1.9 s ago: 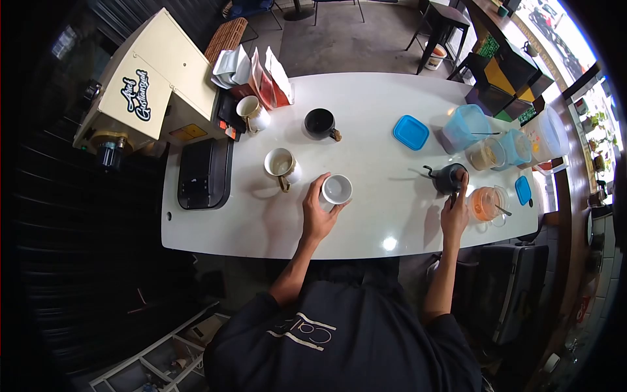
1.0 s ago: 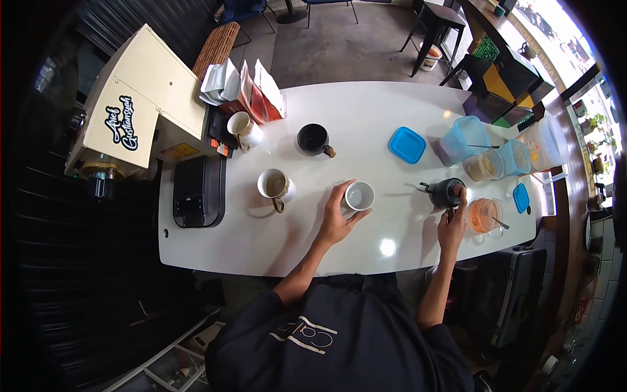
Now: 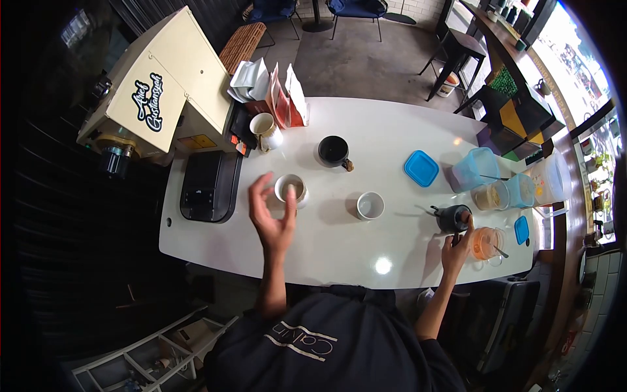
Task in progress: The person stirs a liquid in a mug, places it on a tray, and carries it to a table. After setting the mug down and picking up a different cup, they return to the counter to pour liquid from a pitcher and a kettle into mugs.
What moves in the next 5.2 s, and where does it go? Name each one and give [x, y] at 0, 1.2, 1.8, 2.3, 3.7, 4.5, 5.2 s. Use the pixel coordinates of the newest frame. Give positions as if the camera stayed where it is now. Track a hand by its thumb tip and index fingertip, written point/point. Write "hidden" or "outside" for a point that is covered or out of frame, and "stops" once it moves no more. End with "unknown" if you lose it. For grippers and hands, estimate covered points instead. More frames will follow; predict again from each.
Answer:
cream ceramic mug with brown handle: [291, 191] [306, 198] [316, 196] [308, 191] [308, 192] [325, 210] [344, 209]
left hand: [291, 189]/[270, 171] [321, 202]/[292, 176] [330, 203]/[305, 173] [324, 198]/[297, 169] [330, 196]/[307, 174] [341, 213]/[322, 188] [365, 216]/[346, 184]

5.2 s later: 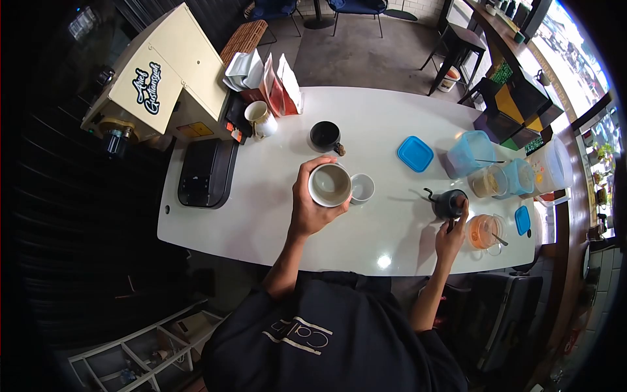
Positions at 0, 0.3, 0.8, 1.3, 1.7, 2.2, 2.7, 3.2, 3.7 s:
cream ceramic mug with brown handle: [329, 185] [337, 196] [389, 231] [398, 224] [400, 221] [407, 214] stops
black gooseneck kettle: [450, 204] [449, 204] [450, 204] [452, 203] [458, 206] [466, 207] stops
left hand: [350, 193]/[329, 159] [353, 206]/[340, 169] [393, 247]/[405, 213] [404, 241]/[409, 209] [409, 235]/[411, 202] [416, 227]/[417, 197] stops
right hand: [449, 220]/[470, 197] [450, 221]/[470, 197] [450, 221]/[471, 197] [449, 223]/[469, 199] [456, 224]/[475, 203] [464, 232]/[482, 204] [465, 231]/[484, 205] stops

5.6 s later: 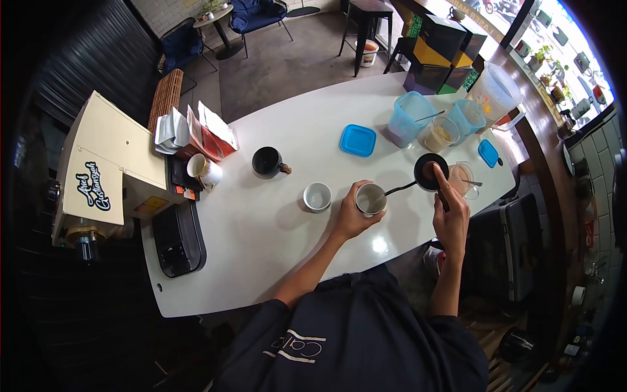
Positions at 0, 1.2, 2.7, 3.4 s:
black gooseneck kettle: [431, 172] [433, 170] [415, 177] [414, 167]
right hand: [440, 196]/[438, 163] [441, 194]/[439, 162] [422, 195]/[437, 164] [415, 181]/[430, 156]

